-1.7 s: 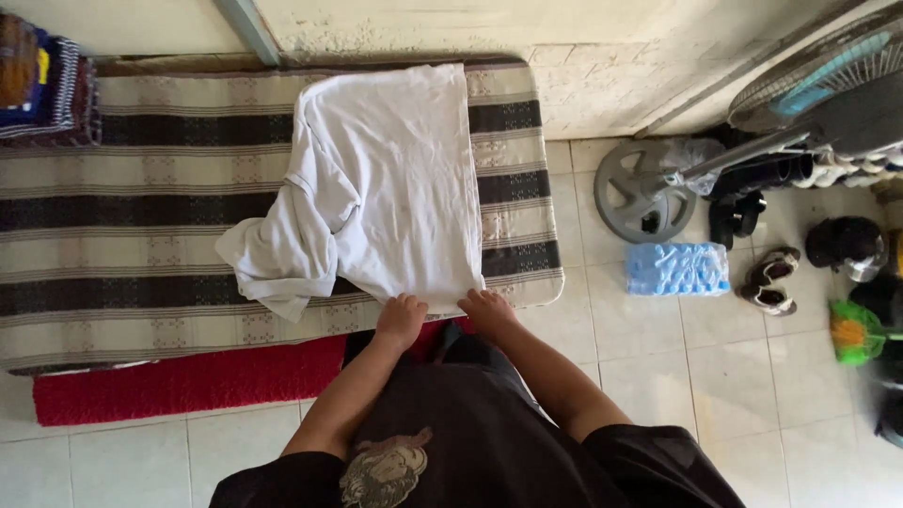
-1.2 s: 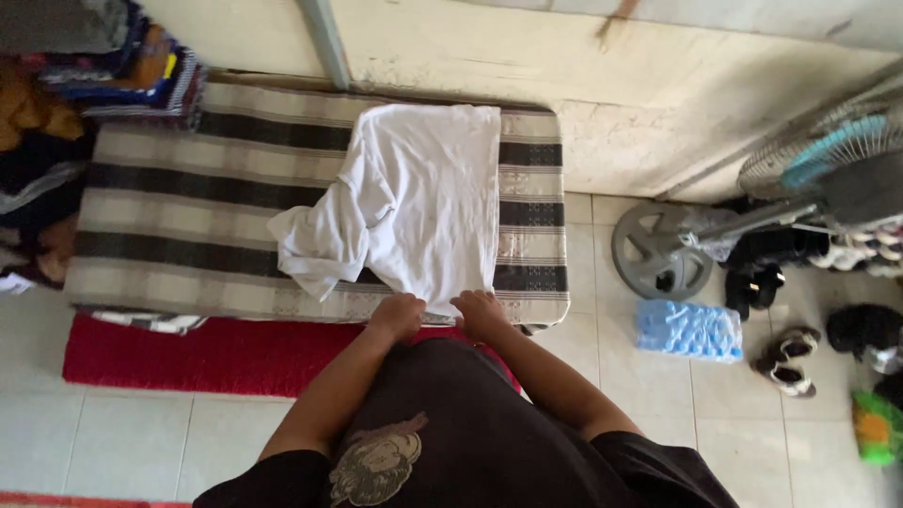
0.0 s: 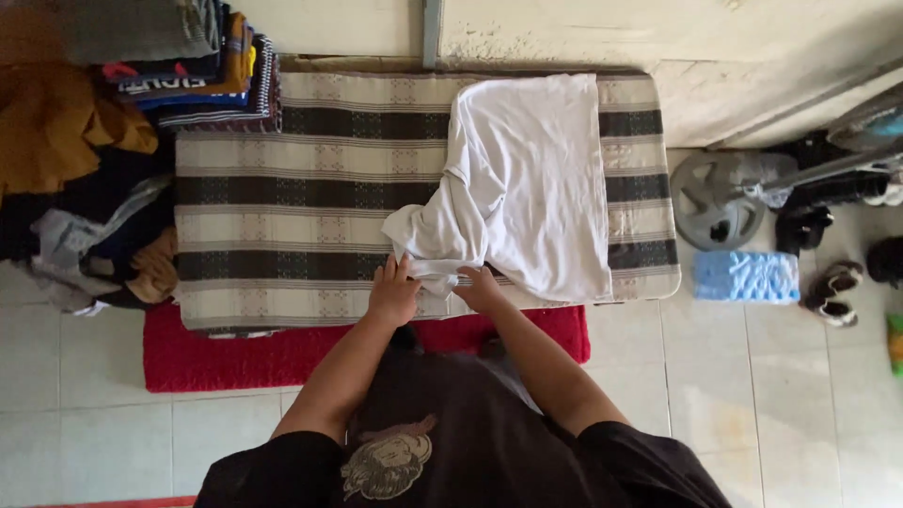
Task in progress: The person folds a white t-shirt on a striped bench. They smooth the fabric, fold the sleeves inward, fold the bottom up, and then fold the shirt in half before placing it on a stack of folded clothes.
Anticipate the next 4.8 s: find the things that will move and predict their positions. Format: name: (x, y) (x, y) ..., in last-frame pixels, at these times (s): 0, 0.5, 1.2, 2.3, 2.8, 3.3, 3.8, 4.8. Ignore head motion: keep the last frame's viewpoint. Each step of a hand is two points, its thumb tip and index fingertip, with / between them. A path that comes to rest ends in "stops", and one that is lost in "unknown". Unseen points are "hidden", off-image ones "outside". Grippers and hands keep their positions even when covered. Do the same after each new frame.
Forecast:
white polo t-shirt: (508, 195) (501, 189) (503, 188) (483, 186) (468, 188) (461, 191) (463, 193) (452, 210)
left hand: (412, 297)/(417, 285) (422, 289)/(414, 254) (381, 204)/(387, 200) (347, 216)/(345, 222) (304, 210)/(304, 214) (317, 219)/(300, 219) (363, 273)/(360, 283) (354, 304)/(347, 310)
right hand: (452, 288)/(459, 268) (458, 266)/(460, 261) (416, 250)/(429, 230) (378, 150)/(375, 140) (355, 178)/(356, 171) (369, 213)/(368, 195) (394, 285)/(397, 280) (436, 311)/(437, 287)

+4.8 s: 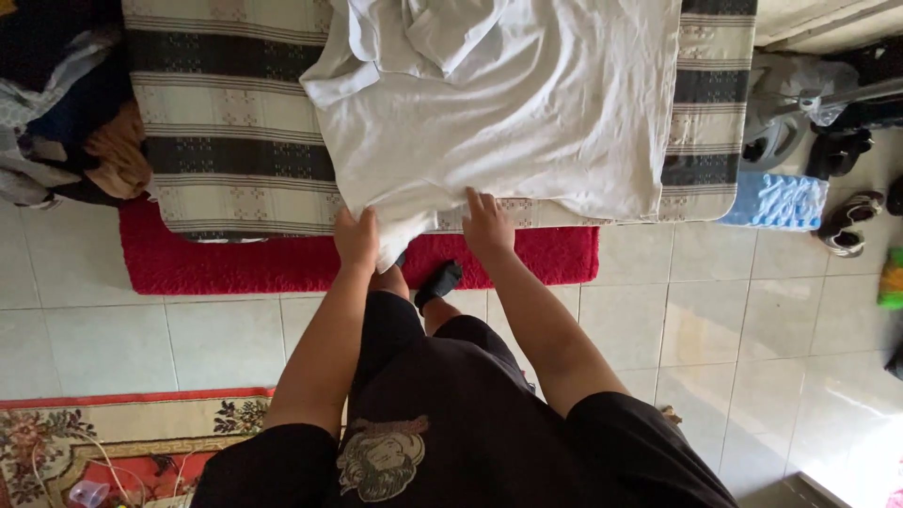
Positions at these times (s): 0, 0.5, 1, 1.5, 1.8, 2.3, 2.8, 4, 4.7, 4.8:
white polo t-shirt: (494, 92) (497, 91) (508, 82) (512, 108) (504, 103) (506, 105) (515, 101) stops
left hand: (374, 206)/(363, 212) (392, 234)/(373, 227) (391, 232)/(367, 199) (479, 231)/(482, 224) (469, 215)/(470, 211) (470, 228)/(464, 226) (567, 225)/(560, 200) (519, 261)/(514, 227) (430, 222)/(427, 196) (422, 215)/(421, 190)
right hand: (466, 218)/(467, 190) (471, 205)/(473, 203) (491, 237)/(486, 220) (551, 233)/(549, 222) (577, 226)/(570, 212) (587, 231)/(583, 220) (637, 212)/(646, 197) (554, 251)/(552, 234) (474, 229)/(479, 210) (473, 224)/(476, 204)

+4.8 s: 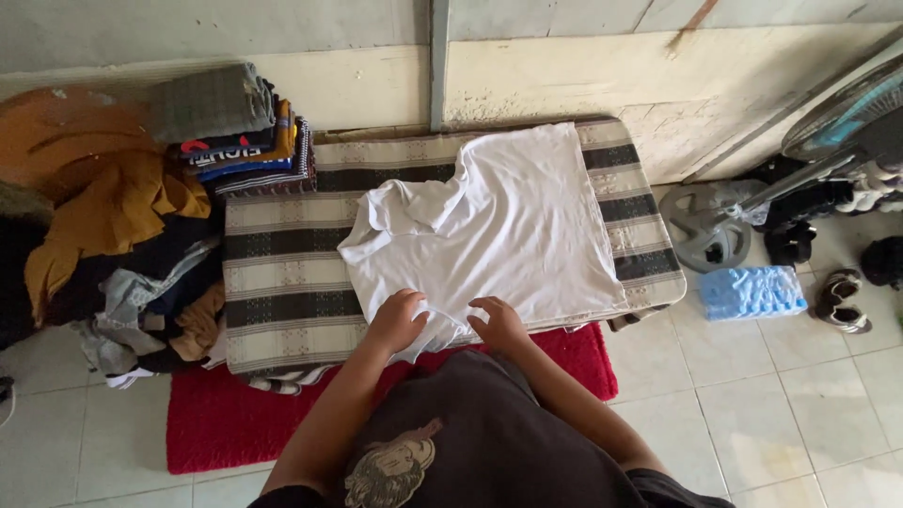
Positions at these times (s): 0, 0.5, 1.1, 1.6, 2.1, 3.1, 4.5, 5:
left hand: (428, 312)/(426, 298) (410, 276)/(407, 265) (360, 220)/(363, 224) (383, 205)/(376, 211) (358, 196)/(342, 192) (386, 156)/(365, 155) (361, 168)/(353, 168) (365, 139)/(358, 139)
right hand: (469, 318)/(469, 304) (457, 265)/(467, 252) (442, 206)/(458, 213) (435, 192)/(442, 197) (431, 162)/(434, 165) (446, 154)/(442, 144) (448, 147)/(455, 137) (450, 135)/(456, 134)

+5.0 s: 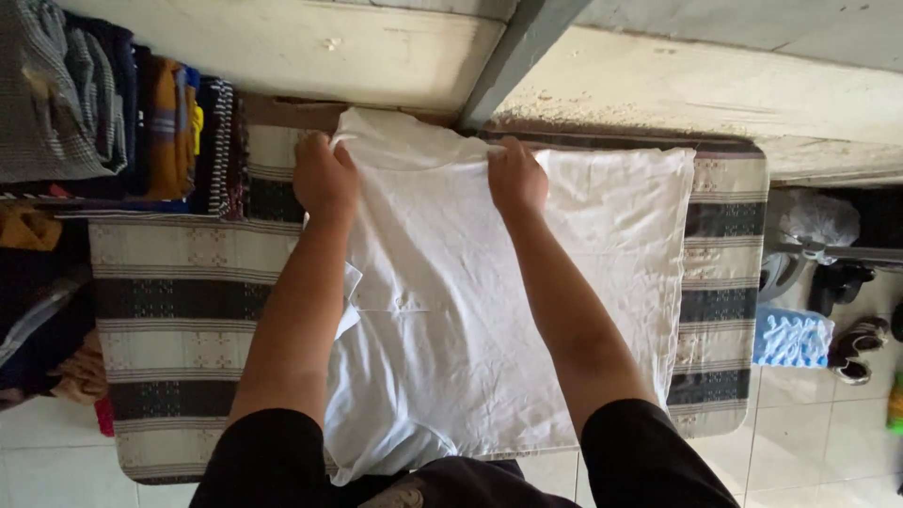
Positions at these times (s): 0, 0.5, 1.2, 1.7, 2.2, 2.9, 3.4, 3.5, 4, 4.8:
left hand: (340, 143)/(327, 142) (365, 225)/(332, 199) (394, 471)/(371, 434) outside outside (331, 459)/(321, 444) (294, 441)/(295, 434) (292, 438)/(293, 429) (279, 367)/(283, 367) (295, 363)/(287, 367)
right hand: (489, 152)/(499, 148) (447, 237)/(466, 193) (491, 432)/(495, 412) outside outside outside/(388, 464) (359, 467)/(362, 453) (356, 465)/(359, 449) (350, 450)/(346, 402) (355, 451)/(349, 399)

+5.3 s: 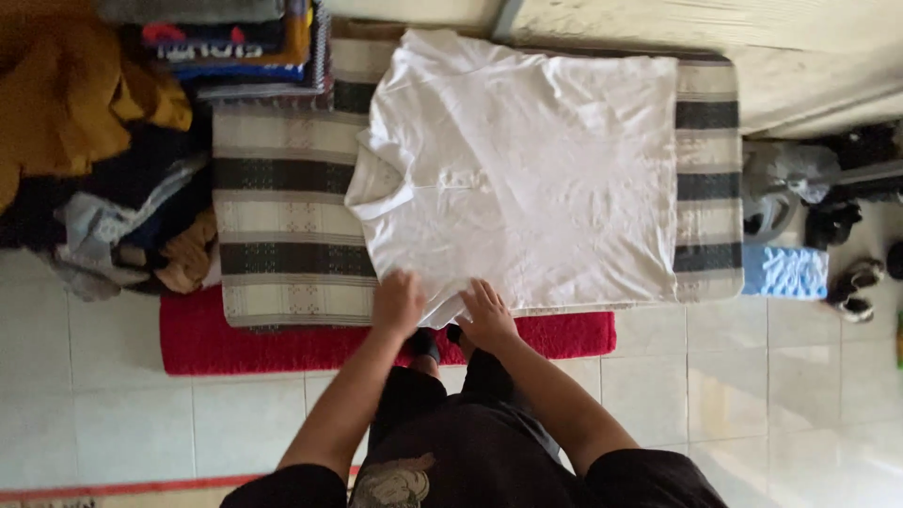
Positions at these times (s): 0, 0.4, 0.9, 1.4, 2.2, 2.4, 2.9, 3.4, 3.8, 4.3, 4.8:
white polo t-shirt: (519, 178) (522, 184) (535, 189) (541, 179) (539, 182) (532, 178) (519, 154) (513, 139) (513, 153) stops
left hand: (421, 293)/(413, 283) (416, 322)/(412, 317) (511, 331)/(503, 322) (525, 321)/(519, 314) (513, 298)/(512, 302) (515, 284)/(513, 281) (501, 202)/(498, 200) (504, 167)/(498, 167) (568, 229)/(571, 220) (558, 233)/(560, 227) (584, 279)/(581, 266)
right hand: (456, 319)/(458, 290) (507, 339)/(511, 315) (614, 336)/(620, 315) (641, 324)/(648, 297) (664, 296)/(664, 289) (665, 282)/(661, 273) (672, 203)/(666, 199) (670, 162)/(669, 166) (662, 189)/(670, 183) (633, 227)/(656, 191) (638, 277)/(641, 255)

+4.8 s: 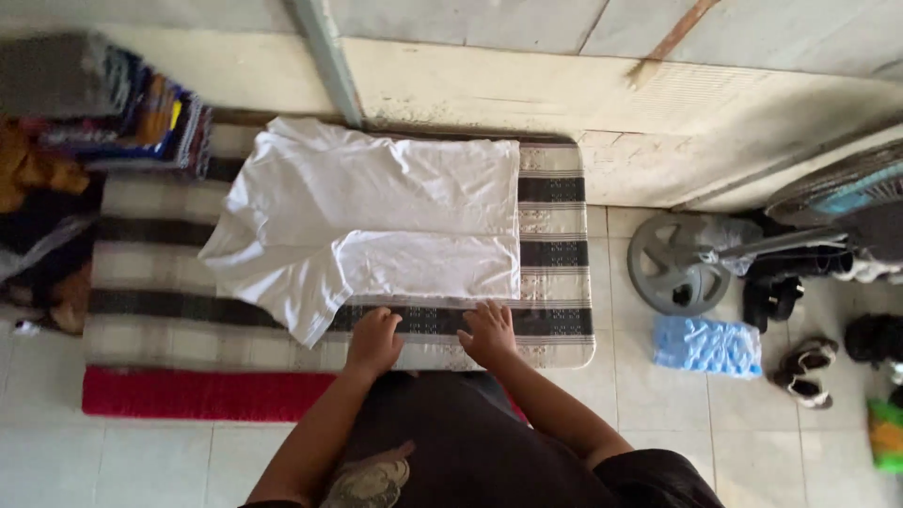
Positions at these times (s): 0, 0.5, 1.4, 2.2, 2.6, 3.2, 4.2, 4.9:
white polo t-shirt: (374, 223) (374, 223) (374, 223) (367, 215) (365, 214) (358, 208) (360, 206) (348, 203)
left hand: (395, 333)/(399, 321) (362, 357)/(362, 338) (266, 379)/(273, 362) (302, 333)/(298, 326) (280, 330)/(283, 328) (228, 250)/(228, 251) (249, 259)/(251, 258) (274, 259)/(271, 231)
right hand: (456, 335)/(465, 313) (416, 341)/(416, 334) (303, 355)/(318, 343) (318, 301)/(336, 285) (332, 285)/(340, 290) (309, 231)/(314, 235) (315, 240)/(320, 247) (293, 259)/(298, 230)

